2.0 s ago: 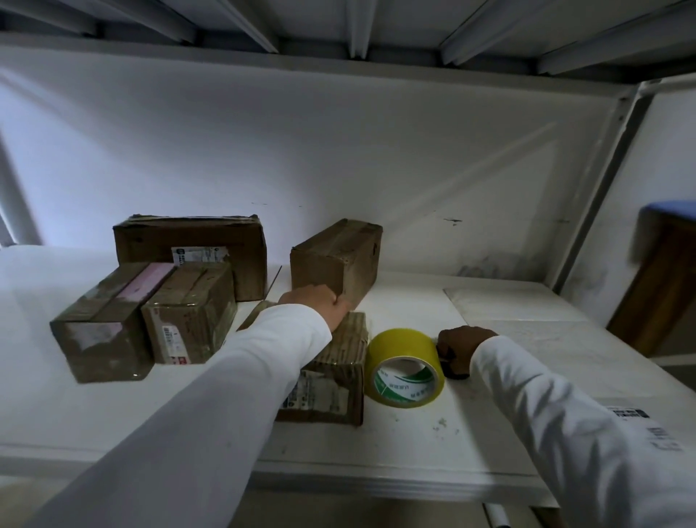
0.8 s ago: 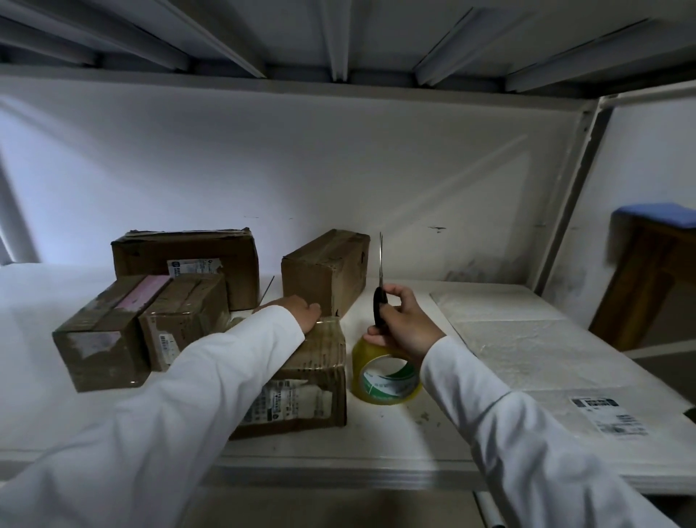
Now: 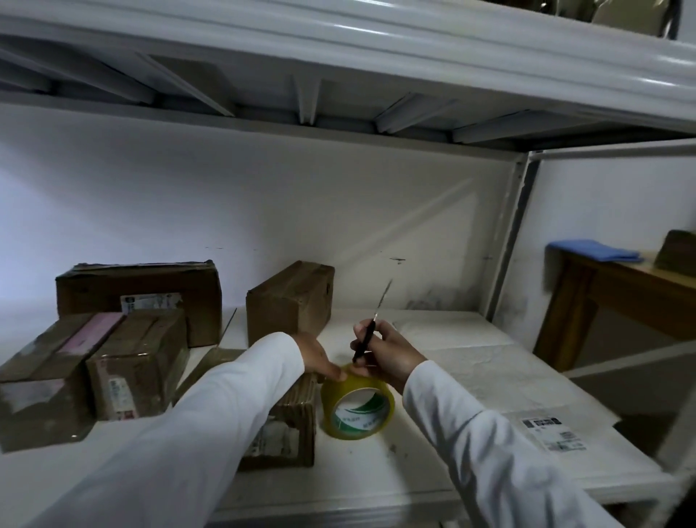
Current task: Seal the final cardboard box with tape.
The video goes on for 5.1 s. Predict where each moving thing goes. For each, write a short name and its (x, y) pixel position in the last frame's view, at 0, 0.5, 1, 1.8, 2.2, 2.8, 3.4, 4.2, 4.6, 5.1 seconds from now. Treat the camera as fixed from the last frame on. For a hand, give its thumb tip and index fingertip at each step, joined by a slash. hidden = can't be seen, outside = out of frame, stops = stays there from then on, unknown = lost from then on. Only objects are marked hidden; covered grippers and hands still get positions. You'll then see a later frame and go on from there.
black-handled scissors: (372, 324) (373, 426) (340, 408) (360, 396) (405, 331) (468, 376) (474, 391) (481, 412) stops
small taped cardboard box: (277, 414) (277, 414) (277, 414) (277, 414) (277, 414) (260, 382) (284, 345) (188, 361) (193, 353) (193, 353)
cardboard box with torn holes and white label: (290, 302) (290, 302) (290, 302) (290, 302) (290, 302) (290, 302) (290, 302) (290, 302) (301, 300) (311, 324)
left hand: (346, 371)/(327, 370) (353, 378)/(315, 369) (346, 371)/(318, 366) (327, 344)/(323, 361) (320, 367)/(299, 355) (306, 344)/(303, 344) (269, 353)/(249, 342) (232, 311)/(212, 279) (334, 303)/(285, 277) (294, 297)/(263, 296)
right hand: (350, 324)/(352, 327) (375, 394)/(351, 453) (323, 379)/(318, 420) (368, 362)/(341, 419) (387, 308)/(377, 351) (450, 390)/(478, 402) (318, 302)/(303, 330) (275, 333)/(283, 336) (417, 367)/(432, 370) (413, 381)/(451, 376)

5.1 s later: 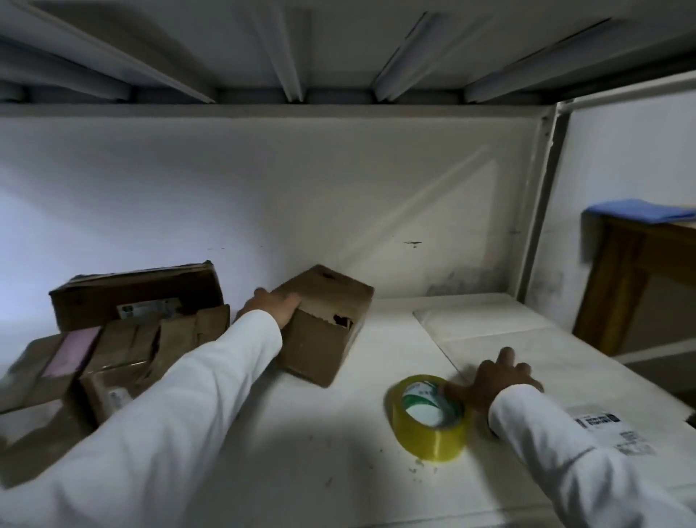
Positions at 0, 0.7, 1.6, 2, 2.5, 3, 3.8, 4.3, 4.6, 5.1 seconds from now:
yellow tape roll: (430, 417) (430, 395) (400, 400) (394, 422) (394, 417) (377, 415) (417, 391) (424, 351) (407, 361) (406, 371)
cardboard box with torn holes and white label: (319, 323) (315, 349) (317, 343) stops
left hand: (296, 296)/(265, 297) (383, 340)/(375, 319) (400, 393)/(402, 351) (399, 427)/(399, 380) (401, 409)/(387, 400) (366, 389)/(369, 368) (375, 353)/(373, 354) (327, 282)/(325, 278) (307, 309)/(305, 301) (296, 323)/(291, 285)
right hand: (437, 381)/(481, 370) (443, 380)/(455, 376) (411, 369)/(393, 358) (394, 392)/(385, 382) (393, 376)/(394, 353) (369, 379)/(358, 407) (387, 386)/(402, 394) (387, 295)/(401, 314) (370, 312)/(380, 318) (368, 325)/(378, 335)

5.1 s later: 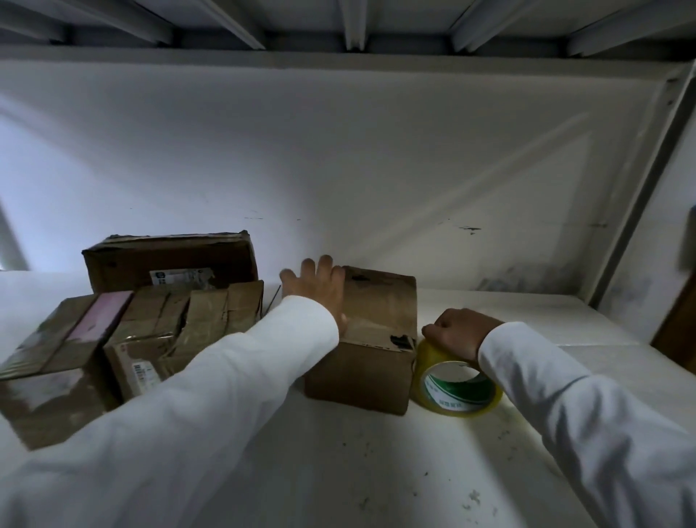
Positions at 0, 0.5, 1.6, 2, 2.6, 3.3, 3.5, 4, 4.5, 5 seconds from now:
yellow tape roll: (458, 378) (455, 382) (458, 346) (369, 283) (350, 288) (438, 411) (431, 410) (428, 426) (448, 387) (432, 436)
cardboard box with torn holes and white label: (364, 340) (373, 337) (379, 345) (375, 372) (373, 386) (391, 360) (390, 359) (400, 357) (391, 355) (399, 358)
left hand: (336, 309)/(334, 266) (405, 336)/(384, 302) (331, 311)/(330, 331) (323, 307)/(342, 311) (388, 370)/(311, 291) (392, 386)/(317, 284) (343, 354)/(313, 283) (397, 318)/(353, 275) (398, 329)/(348, 281) (401, 331)/(344, 280)
right hand: (420, 322)/(429, 333) (421, 327)/(432, 349) (474, 304)/(423, 327) (376, 253)/(354, 270) (338, 249)/(338, 282) (403, 356)/(417, 394) (407, 359)/(421, 391) (411, 379)/(412, 417) (429, 332)/(423, 350) (404, 384)/(406, 400)

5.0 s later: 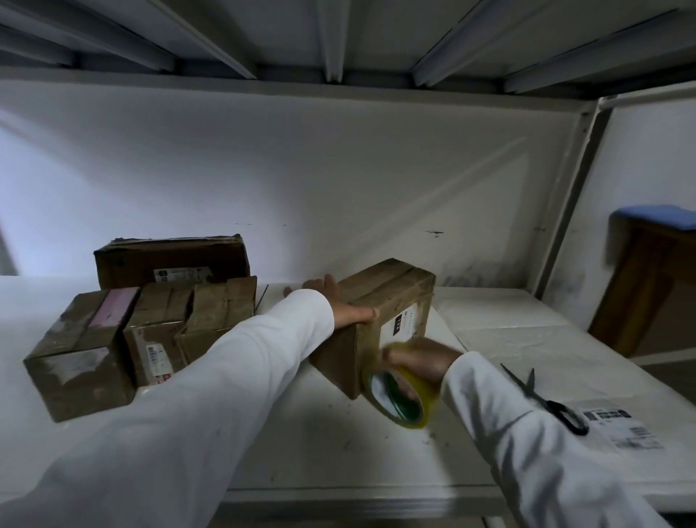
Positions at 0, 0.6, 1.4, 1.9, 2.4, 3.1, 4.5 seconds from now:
yellow tape roll: (399, 389) (431, 353) (367, 319) (374, 328) (438, 403) (326, 278) (387, 327)
cardboard box with torn holes and white label: (372, 324) (379, 325) (357, 371) (354, 373) (364, 354) (366, 346) (349, 333)
left hand: (375, 311)/(327, 273) (380, 289)/(331, 256) (323, 298)/(324, 314) (330, 320)/(318, 324) (329, 304)/(313, 325) (335, 319)/(317, 299) (316, 287)/(295, 300)
right hand: (377, 350)/(380, 364) (410, 324)/(401, 323) (367, 266)/(355, 292) (348, 267)/(355, 298) (396, 346)/(414, 372) (327, 235)/(328, 260) (370, 274)/(369, 298)

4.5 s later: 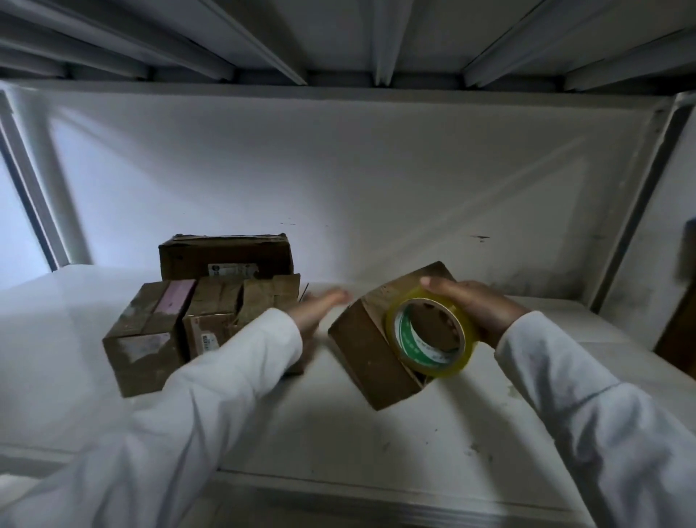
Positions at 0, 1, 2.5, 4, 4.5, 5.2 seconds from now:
black-handled scissors: (563, 415) (563, 415) (563, 415) (563, 415) (578, 414) (472, 337)
yellow tape roll: (431, 332) (428, 339) (414, 332) (415, 393) (409, 386) (409, 386)
cardboard box with torn holes and white label: (389, 335) (386, 345) (390, 340) (406, 323) (400, 325) (406, 325)
left hand: (360, 288)/(336, 300) (351, 295)/(334, 317) (344, 327)/(338, 354) (399, 341)/(345, 271) (396, 340)/(342, 275) (385, 341)/(351, 278)
right hand: (415, 278)/(412, 302) (393, 310)/(408, 321) (432, 292)/(431, 322) (404, 335)/(408, 349) (562, 420)/(595, 409) (461, 358)/(464, 345)

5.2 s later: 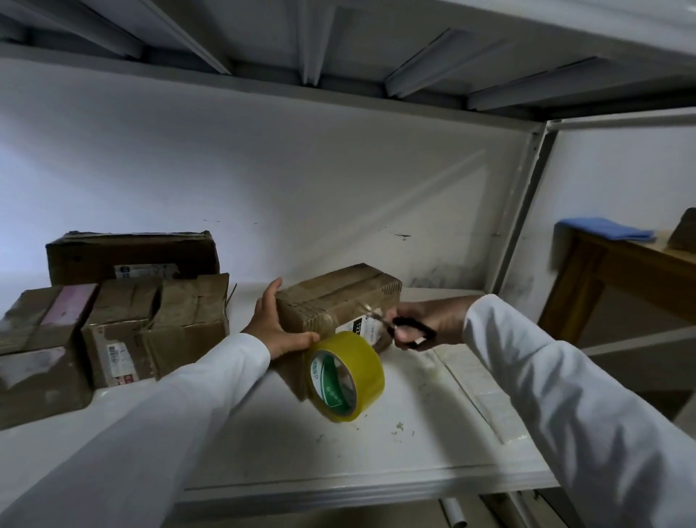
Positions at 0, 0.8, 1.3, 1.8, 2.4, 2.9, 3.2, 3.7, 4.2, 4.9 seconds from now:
black-handled scissors: (394, 324) (370, 314) (368, 314) (428, 382) hidden hidden hidden hidden (454, 410) (454, 410)
yellow tape roll: (345, 377) (345, 377) (345, 377) (345, 377) (333, 382) (365, 389) (400, 389) (414, 393) (460, 370) (454, 369)
cardboard box with torn holes and white label: (337, 319) (338, 324) (338, 322) (344, 325) (339, 317) (329, 321) (346, 343) (333, 320) (375, 329) (321, 343)
left hand: (317, 336)/(282, 275) (313, 346)/(287, 277) (312, 344)/(288, 277) (312, 345)/(288, 279) (315, 341)/(282, 279) (311, 342)/(273, 282) (305, 344)/(274, 281) (323, 327)/(292, 262) (316, 338)/(328, 289) (325, 335)/(325, 321)
right hand: (386, 345)/(389, 333) (391, 337)/(371, 324) (383, 341)/(371, 329) (432, 389)/(431, 374) (317, 335)/(312, 344) (363, 341)/(354, 353) (388, 340)/(380, 346) (398, 340)/(394, 346) (462, 324)/(460, 326) (435, 316)/(431, 320)

